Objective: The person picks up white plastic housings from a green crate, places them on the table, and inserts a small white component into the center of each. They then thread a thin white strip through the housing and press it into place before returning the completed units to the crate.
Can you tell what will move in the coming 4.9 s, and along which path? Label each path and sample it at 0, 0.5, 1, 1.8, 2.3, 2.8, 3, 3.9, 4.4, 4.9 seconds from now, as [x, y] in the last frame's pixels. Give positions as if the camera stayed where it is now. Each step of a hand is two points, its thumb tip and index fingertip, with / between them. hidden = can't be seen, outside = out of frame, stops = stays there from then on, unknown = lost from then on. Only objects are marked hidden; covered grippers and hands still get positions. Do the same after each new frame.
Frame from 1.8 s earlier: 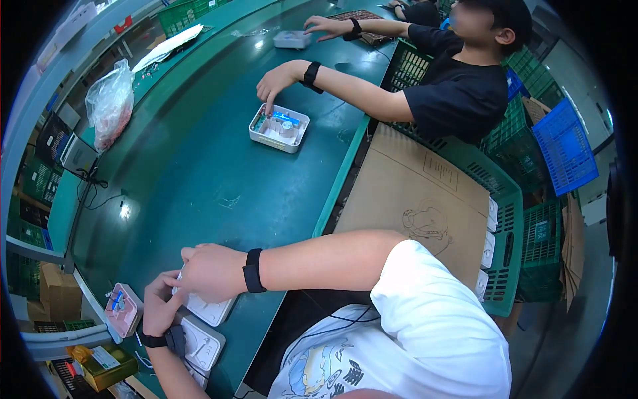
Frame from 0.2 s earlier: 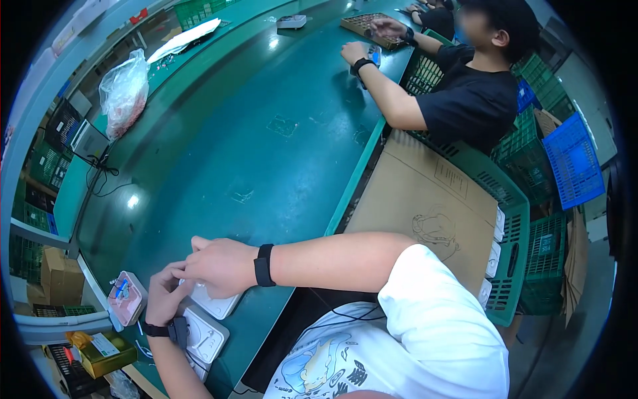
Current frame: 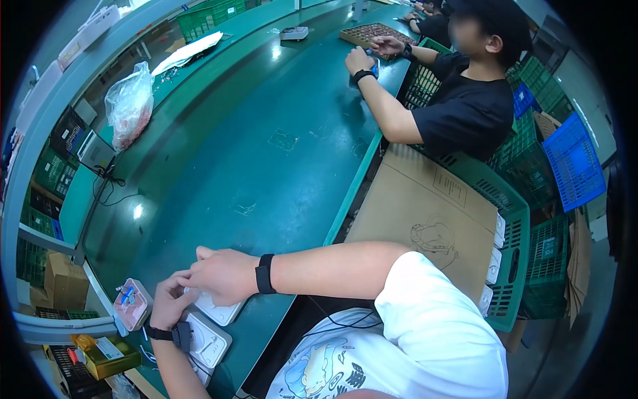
white square plastic housing: [219, 304] [215, 303] [188, 297] [188, 311] [186, 312] [192, 306] [202, 305] [223, 303] [221, 300] [193, 275]
left hand: [198, 293]/[195, 287] [202, 295]/[199, 287] [206, 286]/[204, 282] [208, 289]/[208, 282] [209, 292]/[208, 286] [211, 295]/[205, 283] [211, 305]/[199, 290] [207, 301]/[194, 288] [204, 294]/[195, 285] [197, 284]/[194, 273]
right hand: [217, 290]/[196, 285] [220, 290]/[219, 288] [226, 287]/[222, 281] [229, 285]/[224, 281] [233, 287]/[226, 285] [228, 285]/[223, 280] [221, 291]/[219, 286] [212, 296]/[212, 287] [211, 294]/[212, 284] [211, 277]/[219, 270]

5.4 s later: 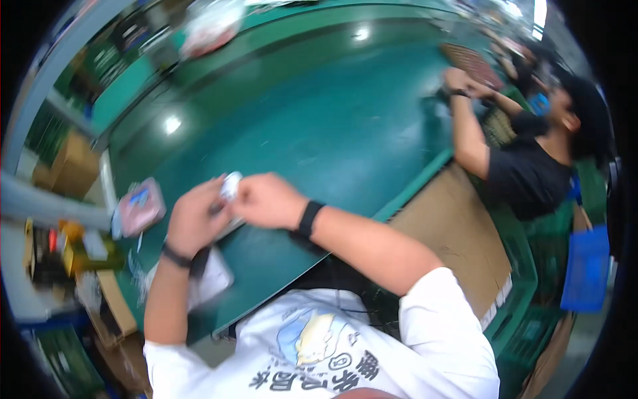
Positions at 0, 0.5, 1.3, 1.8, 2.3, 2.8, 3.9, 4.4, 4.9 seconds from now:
white square plastic housing: [229, 199] [225, 209] [210, 189] [219, 207] [342, 121] [392, 98] stops
white square plastic housing: [211, 274] [211, 274] [211, 274] [211, 274] [211, 274] [207, 267] [250, 237] [251, 241] [250, 235]
left hand: [228, 210]/[223, 200] [229, 206]/[222, 195] [202, 201]/[208, 172] [192, 172]/[221, 172] [195, 163]/[225, 173] [167, 154]/[195, 157] [228, 224]/[230, 210] [228, 230]/[229, 212] [237, 222]/[236, 205]
right hand: [233, 208]/[244, 206] [240, 197]/[247, 202] [220, 202]/[230, 155] [241, 228]/[204, 177] [340, 143]/[360, 106] [235, 278]/[198, 226] [253, 219]/[249, 211] [253, 226]/[248, 217] [261, 215]/[254, 205]

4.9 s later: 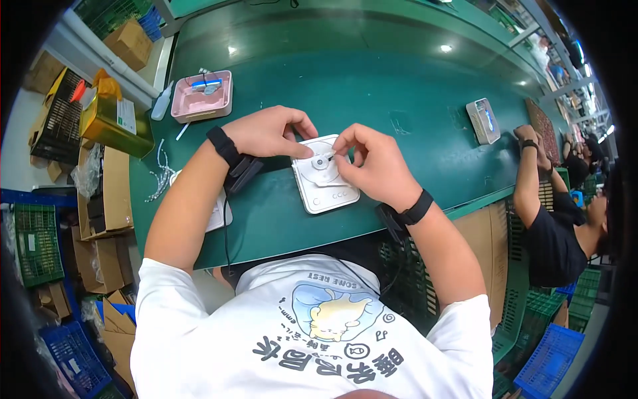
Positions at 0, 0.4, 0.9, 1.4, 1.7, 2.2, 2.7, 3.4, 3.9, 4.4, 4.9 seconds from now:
white square plastic housing: [325, 175] [322, 179] [322, 176] [312, 179] [309, 178] [308, 178] [302, 178] [322, 177] stops
left hand: [310, 156]/[311, 139] [310, 159]/[309, 140] [308, 159]/[308, 140] [290, 156]/[298, 140] [286, 153]/[295, 136] [284, 151]/[293, 133] [280, 149]/[291, 131] [308, 152]/[311, 134] [315, 152]/[312, 134] [314, 152]/[311, 135] [311, 156]/[309, 138]
right hand: [342, 160]/[340, 148] [332, 168]/[330, 158] [336, 166]/[338, 156] [323, 162]/[324, 149] [322, 162]/[322, 158] [319, 161]/[324, 155] [317, 161]/[318, 155] [337, 163]/[349, 158] [340, 165]/[361, 160] [340, 165]/[352, 158] [335, 162]/[340, 145]

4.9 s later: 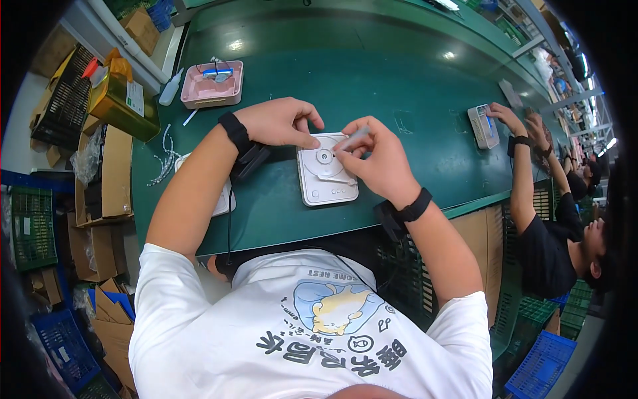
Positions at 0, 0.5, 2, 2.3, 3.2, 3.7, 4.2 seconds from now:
white square plastic housing: [327, 170] [325, 170] [324, 167] [324, 168] [304, 177] stops
left hand: [316, 146]/[314, 130] [308, 149]/[301, 142] [301, 168]/[292, 162] [313, 186]/[310, 166] [290, 201]/[292, 148] [282, 197]/[308, 156] [291, 207]/[308, 163]
right hand: [340, 154]/[345, 137] [343, 157]/[333, 136] [346, 158]/[322, 141] [342, 158]/[319, 142] [313, 174]/[319, 166] [299, 157]/[307, 148] [300, 164]/[309, 155]

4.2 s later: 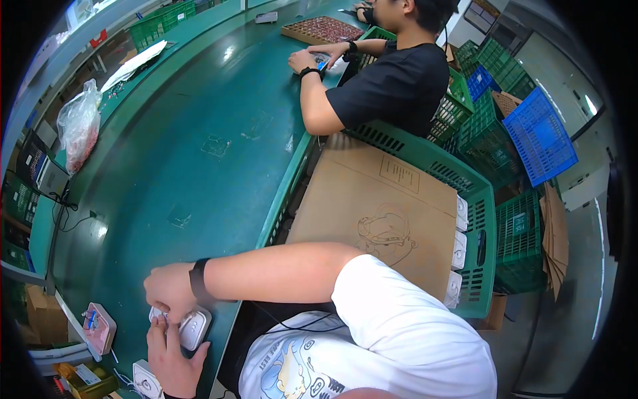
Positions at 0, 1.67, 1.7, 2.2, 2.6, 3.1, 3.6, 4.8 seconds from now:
white square plastic housing: [185, 324] [180, 329] [180, 330] [171, 325] [170, 318] [175, 325] [174, 330] [157, 322]
left hand: [200, 349]/[171, 323] [167, 324]/[163, 319] [167, 324]/[163, 319] [171, 335]/[165, 329] [171, 331]/[166, 330] [168, 331]/[157, 323] [172, 328]/[158, 316] [138, 330]/[164, 316]
right hand: [175, 321]/[173, 309] [178, 326]/[155, 298] [179, 326]/[156, 297] [180, 328]/[157, 305] [171, 325]/[164, 303] [168, 321]/[165, 302] [165, 314]/[162, 300] [189, 332]/[147, 305]

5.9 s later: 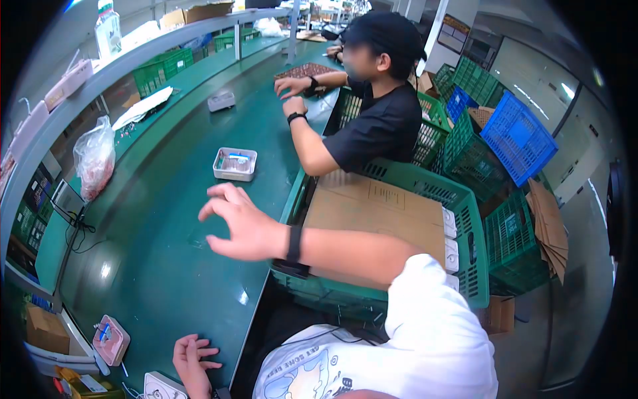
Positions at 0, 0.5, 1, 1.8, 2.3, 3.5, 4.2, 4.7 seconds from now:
white square plastic housing: [162, 388] [162, 388] [170, 388] [187, 333] stops
left hand: [188, 340]/[194, 338] [197, 341]/[200, 339] outside/[135, 371] [180, 340]/[130, 311] [162, 334]/[128, 316] [165, 328]/[161, 321] stops
right hand: [219, 235]/[214, 208] [332, 272]/[339, 268] [293, 253]/[295, 250] [173, 330]/[165, 313] [166, 319]/[164, 316] [180, 324]/[173, 320] [182, 319]/[176, 317] [183, 320]/[177, 318]

